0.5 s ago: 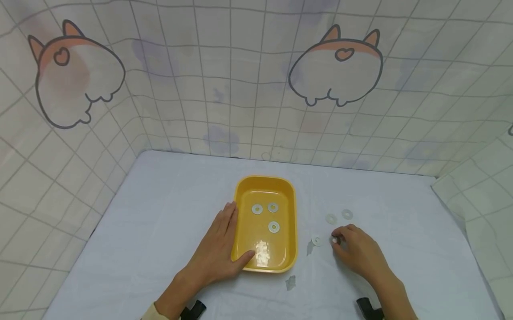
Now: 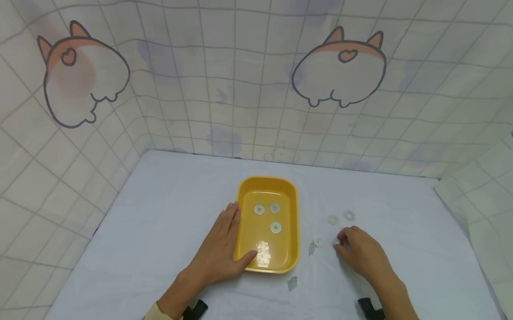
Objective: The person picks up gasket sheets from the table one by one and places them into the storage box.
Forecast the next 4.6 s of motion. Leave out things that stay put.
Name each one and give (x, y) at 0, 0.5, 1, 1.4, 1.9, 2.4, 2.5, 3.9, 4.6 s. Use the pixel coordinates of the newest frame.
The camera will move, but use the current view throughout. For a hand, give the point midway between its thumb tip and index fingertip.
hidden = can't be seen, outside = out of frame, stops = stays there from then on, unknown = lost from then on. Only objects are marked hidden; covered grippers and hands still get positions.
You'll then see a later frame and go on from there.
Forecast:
small metal ring gasket: (337, 242) (336, 242) (335, 243) (335, 242) (336, 243) (336, 239) (336, 239) (325, 226) (313, 214)
right hand: (332, 241) (333, 242) (333, 242) (333, 243) (331, 243) (335, 239) (334, 238) (321, 224) (309, 215)

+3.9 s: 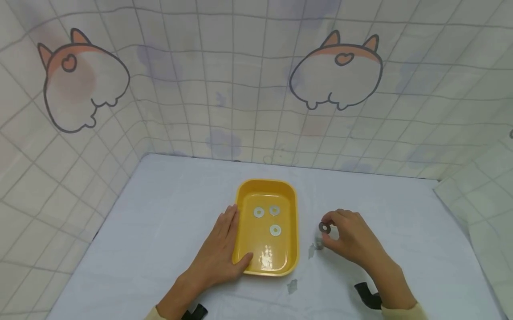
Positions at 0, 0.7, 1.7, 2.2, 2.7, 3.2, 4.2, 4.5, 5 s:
small metal ring gasket: (325, 228) (312, 216) (283, 199) (273, 193) (271, 190) (263, 201) stops
right hand: (320, 226) (308, 217) (281, 201) (271, 194) (267, 192) (266, 190) (304, 212) (309, 223) (311, 237)

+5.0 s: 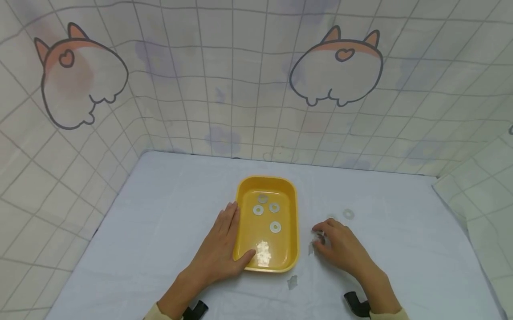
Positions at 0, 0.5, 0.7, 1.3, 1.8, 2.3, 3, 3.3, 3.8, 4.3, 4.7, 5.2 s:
small metal ring gasket: (318, 239) (318, 239) (318, 239) (318, 242) (318, 243) (318, 244) (318, 244) (318, 243) (316, 240) (312, 232) (311, 221) (302, 209)
right hand: (311, 234) (314, 239) (315, 240) (317, 242) (317, 244) (316, 242) (315, 242) (315, 242) (313, 238) (310, 229) (307, 220) (297, 208)

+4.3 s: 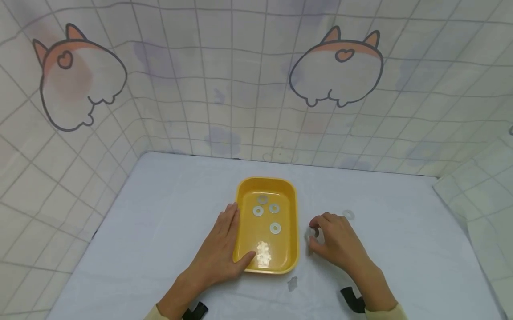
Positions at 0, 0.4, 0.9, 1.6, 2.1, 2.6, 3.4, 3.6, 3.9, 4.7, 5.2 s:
small metal ring gasket: (312, 233) (311, 222) (302, 210) (282, 206) (273, 209) (269, 211) (265, 221) stops
right hand: (310, 230) (307, 221) (297, 209) (280, 206) (271, 209) (267, 209) (284, 207) (290, 210) (299, 212) (330, 220) (336, 225)

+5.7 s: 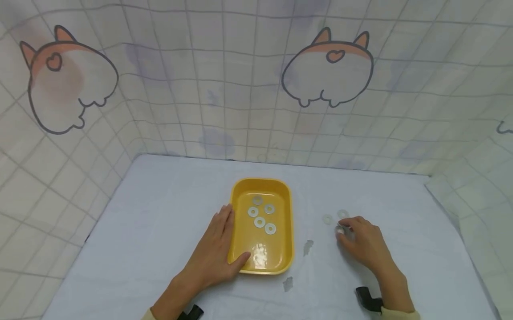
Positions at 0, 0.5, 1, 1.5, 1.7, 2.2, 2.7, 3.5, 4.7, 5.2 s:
small metal ring gasket: (340, 231) (340, 231) (340, 231) (339, 229) (339, 229) (338, 229) (338, 228) (335, 226) (320, 218) (314, 214)
right hand: (336, 226) (337, 228) (337, 229) (338, 228) (338, 229) (338, 233) (336, 231) (331, 226) (317, 218) (311, 215)

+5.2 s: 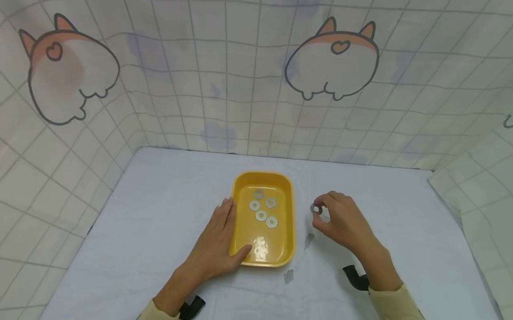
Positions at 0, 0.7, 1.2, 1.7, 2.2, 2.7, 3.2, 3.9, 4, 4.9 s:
small metal ring gasket: (316, 209) (301, 209) (293, 201) (285, 196) (283, 194) (277, 213) stops
right hand: (313, 210) (299, 209) (289, 202) (284, 198) (280, 196) (287, 194) (304, 196) (318, 196) (318, 196) (324, 206)

